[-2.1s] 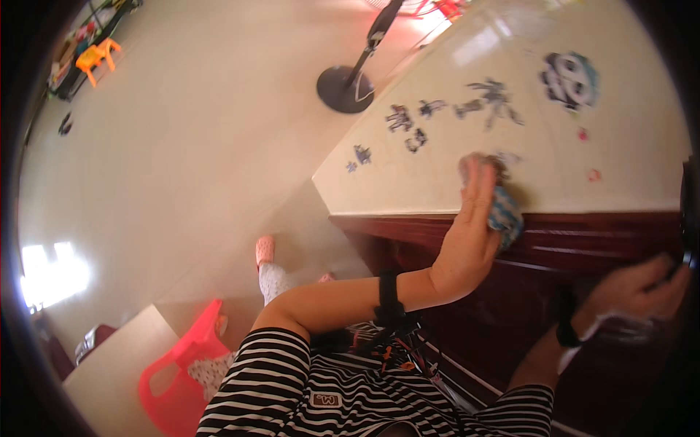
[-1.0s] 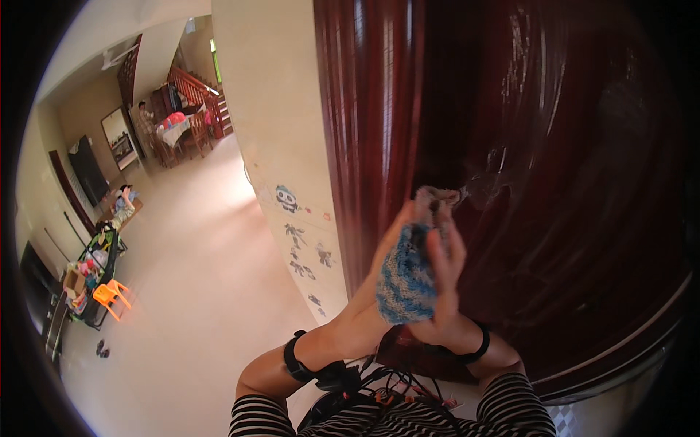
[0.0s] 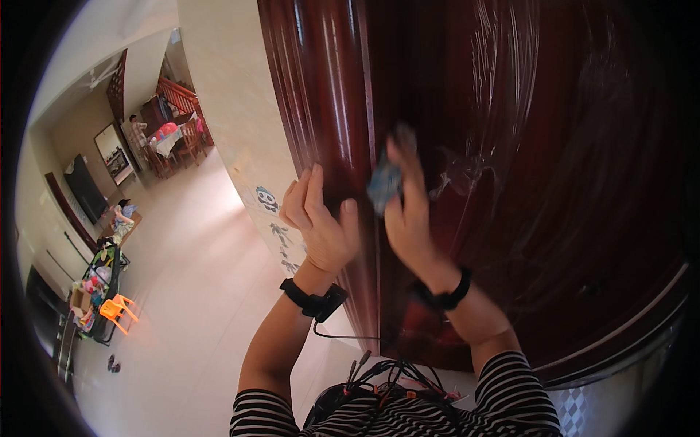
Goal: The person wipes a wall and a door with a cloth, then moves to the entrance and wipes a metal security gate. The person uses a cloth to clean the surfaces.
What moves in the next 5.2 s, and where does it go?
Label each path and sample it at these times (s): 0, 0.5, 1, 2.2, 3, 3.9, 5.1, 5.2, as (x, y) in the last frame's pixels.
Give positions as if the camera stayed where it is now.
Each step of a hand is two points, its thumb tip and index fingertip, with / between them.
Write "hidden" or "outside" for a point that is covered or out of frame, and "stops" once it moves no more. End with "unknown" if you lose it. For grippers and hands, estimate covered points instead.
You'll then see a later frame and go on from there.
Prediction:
blue and grey cleaning cloth: (387, 175) (391, 276) (399, 223) (344, 300) (275, 246) (275, 191) (302, 276) (295, 268)
left hand: (348, 198)/(313, 168) (370, 198)/(314, 167) (367, 194)/(311, 164) (260, 295)/(252, 280) (216, 340)/(206, 326) (204, 348)/(195, 334) (200, 296)/(196, 282) (202, 291)/(199, 277)
right hand: (386, 186)/(388, 145) (396, 272)/(395, 262) (394, 234)/(396, 213) (354, 302)/(344, 297) (285, 246)/(271, 232) (291, 207)/(266, 181) (305, 287)/(304, 279) (300, 279)/(299, 271)

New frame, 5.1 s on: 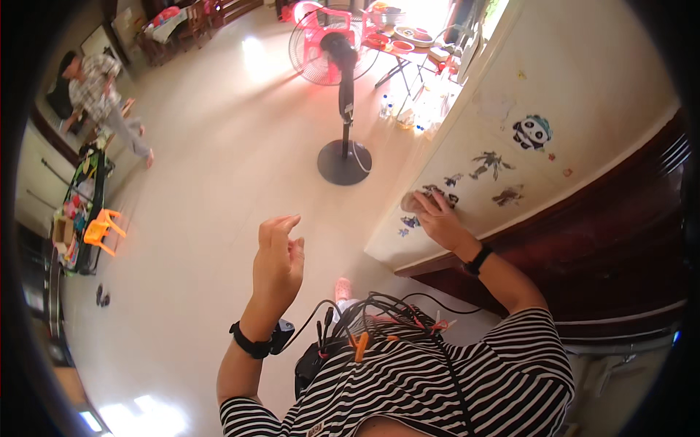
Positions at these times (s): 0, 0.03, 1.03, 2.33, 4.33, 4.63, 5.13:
blue and grey cleaning cloth: (418, 201) (418, 191) (636, 49) (657, 182) (393, 415) outside hidden
left hand: (298, 240)/(297, 218) (302, 231)/(303, 208) (477, 65)/(483, 31) (517, 68)/(500, 14) unknown
right hand: (422, 216)/(420, 204) (427, 207)/(423, 196) (614, 66)/(627, 37) (644, 182)/(650, 183) (384, 415)/(379, 409) outside unknown

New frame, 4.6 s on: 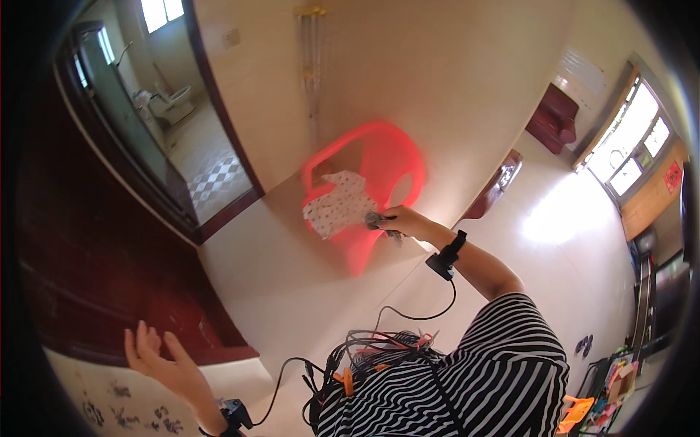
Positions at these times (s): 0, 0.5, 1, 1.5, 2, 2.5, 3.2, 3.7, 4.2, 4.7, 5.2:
blue and grey cleaning cloth: (378, 223) (476, 130) (559, 52) (491, 105) outside (439, 71) outside (406, 81) outside (402, 78) (438, 120)
left hand: (157, 335)/(137, 322) (271, 238)/(263, 216) (292, 170)/(289, 155) (352, 146)/(350, 131) (371, 150)/(369, 134) (367, 156)/(364, 140) (366, 153)/(360, 141) (358, 168)/(351, 157) (354, 169)/(347, 160) (347, 186)/(342, 180) (345, 190)/(340, 184)
right hand: (378, 224)/(379, 230) (479, 130)/(478, 131) (560, 56)/(565, 50) (502, 117)/(494, 101) (520, 5)/outside (448, 77)/(441, 69) outside (413, 88)/(404, 79) outside (410, 89)/(406, 80) (443, 124)/(433, 118)

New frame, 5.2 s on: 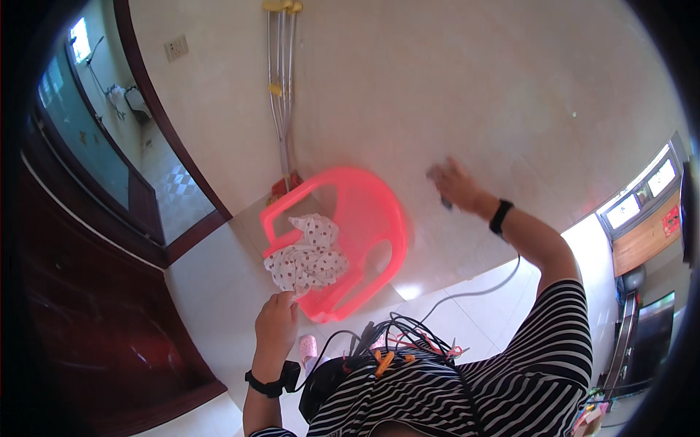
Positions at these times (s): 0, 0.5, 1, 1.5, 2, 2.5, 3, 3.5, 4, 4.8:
blue and grey cleaning cloth: (440, 182) (391, 123) (462, 239) (501, 150) (487, 237) (567, 212) (428, 341) (410, 426) outside (507, 406)
left hand: (296, 306)/(290, 296) (297, 321)/(291, 309) (315, 307)/(312, 296) (339, 295)/(337, 284) (334, 295)/(331, 286) (339, 297)/(339, 284) (292, 302)/(294, 290) (364, 318)/(365, 307) (504, 349)/(506, 342) (573, 300)/(573, 296)
right hand: (444, 189)/(433, 177) (399, 139)/(395, 130) (469, 256)/(465, 247) (506, 170)/(501, 146) (493, 259)/(492, 252) (563, 218)/(582, 217) (427, 339)/(425, 339) (415, 420)/(407, 422) (445, 436)/(443, 436) (508, 405)/(507, 405)

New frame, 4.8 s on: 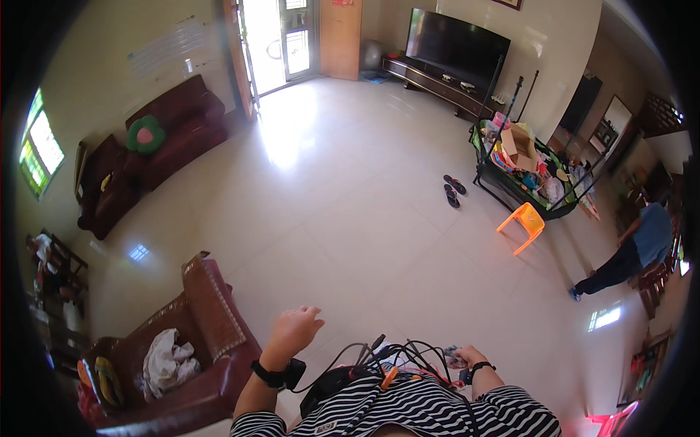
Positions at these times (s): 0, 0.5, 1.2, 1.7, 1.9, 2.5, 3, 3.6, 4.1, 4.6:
blue and grey cleaning cloth: (454, 356) (450, 279) (413, 193) (384, 146) (360, 118) (354, 109) (347, 93) (306, 51) (288, 41) (267, 32)
left hand: (322, 322)/(316, 314) (338, 203)/(334, 198) (313, 125)/(310, 125) (304, 98)/(302, 98) (302, 91)/(300, 92) (288, 70)/(287, 71) (292, 59)/(291, 60) (279, 45)/(279, 43) (255, 31)/(252, 29) (246, 29)/(242, 30)
right hand: (452, 354)/(452, 357) (445, 272)/(442, 275) (411, 190)/(411, 193) (384, 144)/(382, 146) (359, 117)/(359, 118) (351, 107)/(351, 108) (345, 90)/(344, 92) (305, 50)/(304, 52) (288, 38)/(286, 41) (267, 29)/(264, 33)

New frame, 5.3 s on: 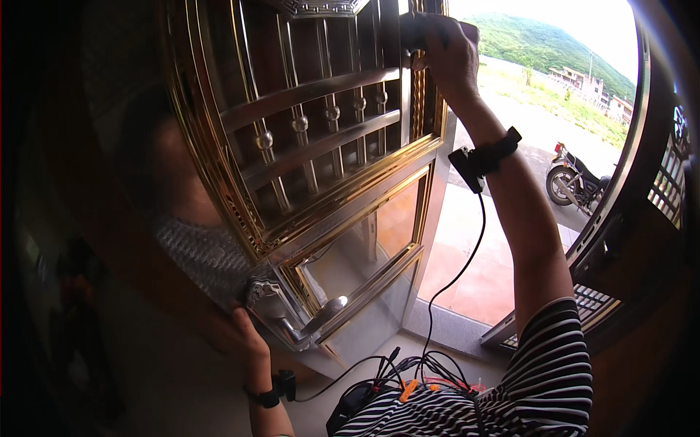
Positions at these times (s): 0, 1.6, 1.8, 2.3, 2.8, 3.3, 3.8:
blue and grey cleaning cloth: (417, 35) (433, 133) (435, 83) (404, 129) (348, 86) (281, 79) outside
left hand: (235, 309)/(206, 296) (214, 324)/(208, 310) (214, 322)/(209, 309) (219, 321)/(200, 312) (227, 315)/(200, 309) stops
right hand: (422, 25)/(424, 20) (444, 141)/(436, 131) (442, 81)/(440, 69) (399, 144)/(390, 126) (348, 108)/(340, 82) (294, 133)/(272, 103) outside

